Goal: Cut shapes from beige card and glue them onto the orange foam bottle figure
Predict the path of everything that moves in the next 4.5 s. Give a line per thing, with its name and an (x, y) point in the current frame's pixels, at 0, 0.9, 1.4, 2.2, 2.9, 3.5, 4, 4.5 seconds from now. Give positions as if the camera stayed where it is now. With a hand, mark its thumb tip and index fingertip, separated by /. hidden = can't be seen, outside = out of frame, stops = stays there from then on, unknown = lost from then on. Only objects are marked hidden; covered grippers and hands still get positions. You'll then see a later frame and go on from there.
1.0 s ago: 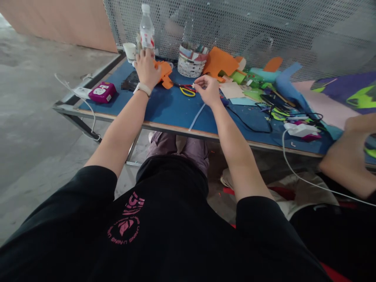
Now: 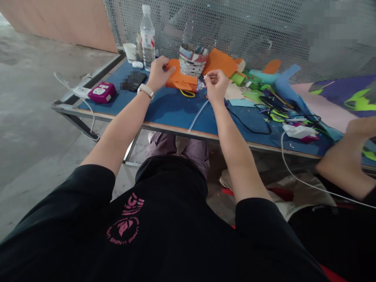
small beige card star: (205, 77) (187, 98) (190, 104) stops
blue hot glue gun: hidden hidden hidden (214, 95) (220, 81) (235, 76) stops
left hand: (183, 68)/(168, 73) (180, 76)/(170, 77) (176, 74)/(169, 76) (180, 74)/(168, 76) (184, 78)/(171, 77) (181, 75)/(169, 76) (184, 75)/(169, 76) (187, 77)/(172, 77)
right hand: (187, 76)/(196, 71) (177, 101)/(183, 93) (185, 103)/(191, 99) (213, 103)/(216, 100) (209, 88)/(216, 88) (221, 66)/(219, 80) (219, 71)/(218, 84) (218, 65)/(217, 82)

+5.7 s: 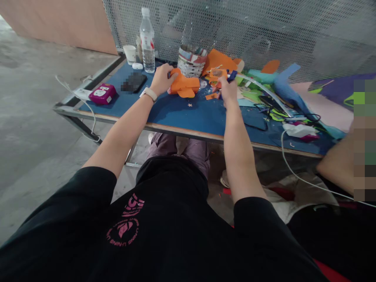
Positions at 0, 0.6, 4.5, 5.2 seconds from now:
left hand: (180, 76)/(169, 77) (180, 77)/(169, 77) (180, 73)/(173, 78) (179, 66)/(169, 75)

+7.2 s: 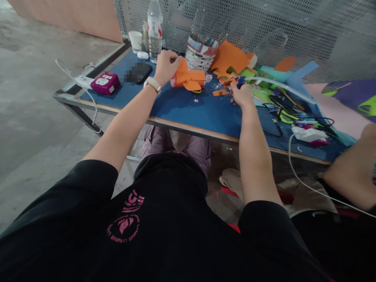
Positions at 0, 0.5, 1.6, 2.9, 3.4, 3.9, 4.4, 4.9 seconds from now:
orange foam bottle figure: (190, 78) (189, 77) (189, 77) (178, 71) stops
blue hot glue gun: (240, 82) (234, 86) (223, 95) (225, 98) stops
left hand: (198, 61)/(183, 69) (196, 57)/(181, 68) (179, 57)/(175, 65) (180, 42)/(172, 57) (198, 53)/(186, 59) (196, 58)/(190, 59) (186, 52)/(178, 59) (190, 55)/(180, 64)
right hand: (223, 75)/(224, 87) (218, 86)/(227, 87) (215, 100)/(224, 95) (214, 92)/(220, 93) (188, 90)/(198, 95) (192, 96)/(199, 90) (190, 88)/(196, 90) (188, 102)/(195, 100)

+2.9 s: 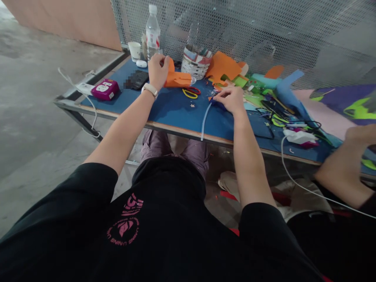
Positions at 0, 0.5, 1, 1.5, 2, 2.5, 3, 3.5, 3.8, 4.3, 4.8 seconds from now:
small beige card star: (192, 106) (192, 106) (192, 106) (192, 106) (192, 105) (191, 97) (179, 77) (181, 77) (181, 76) (181, 76) hidden
left hand: (177, 53)/(170, 65) (194, 63)/(183, 68) (192, 67)/(186, 68) (183, 61)/(175, 68) (186, 64)/(177, 72) (178, 65)/(171, 74) (177, 65)/(171, 75) (184, 64)/(176, 76) (185, 66)/(174, 76) (179, 66)/(175, 76) (180, 66)/(176, 76)
right hand: (209, 97)/(216, 98) (185, 95)/(194, 100) (189, 101)/(196, 95) (187, 94)/(193, 96) (186, 107)/(192, 105) (185, 98)/(193, 98) (170, 77)/(179, 80) (168, 71)/(177, 75) (173, 72)/(182, 78) (168, 70)/(178, 75) (168, 73)/(178, 77)

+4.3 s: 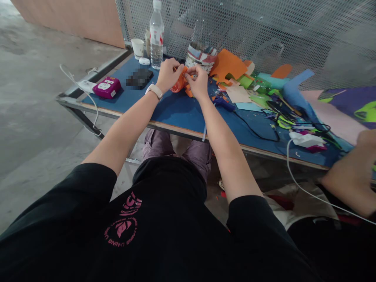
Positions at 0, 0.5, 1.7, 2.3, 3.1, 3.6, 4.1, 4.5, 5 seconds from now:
orange foam bottle figure: (182, 81) (182, 82) (183, 82) (183, 82) (184, 80) (185, 82) (183, 83) (184, 82) (173, 74)
left hand: (182, 64)/(179, 74) (184, 64)/(180, 75) (188, 65)/(178, 76) (190, 67)/(178, 76) (185, 63)/(176, 74) (192, 68)/(181, 77) (185, 71)/(178, 77) (189, 69)/(179, 77) (180, 48)/(167, 63)
right hand: (171, 68)/(182, 74) (171, 71)/(181, 75) (184, 72)/(189, 76) (177, 68)/(188, 76) (188, 70)/(193, 79) (180, 69)/(188, 78) (176, 75)/(183, 81) (182, 70)/(189, 79) (215, 57)/(210, 73)

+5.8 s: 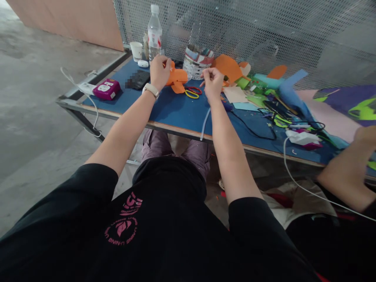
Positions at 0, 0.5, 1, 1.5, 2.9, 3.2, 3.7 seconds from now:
left hand: (182, 61)/(173, 69) (188, 65)/(179, 74) (192, 70)/(184, 75) (186, 67)/(182, 76) (180, 58)/(171, 70) (186, 67)/(178, 72) (185, 64)/(177, 69)
right hand: (202, 61)/(199, 73) (183, 71)/(189, 78) (174, 79)/(183, 81) (181, 73)/(191, 78) (243, 58)/(235, 72) (231, 57)/(222, 71) (207, 65)/(216, 78)

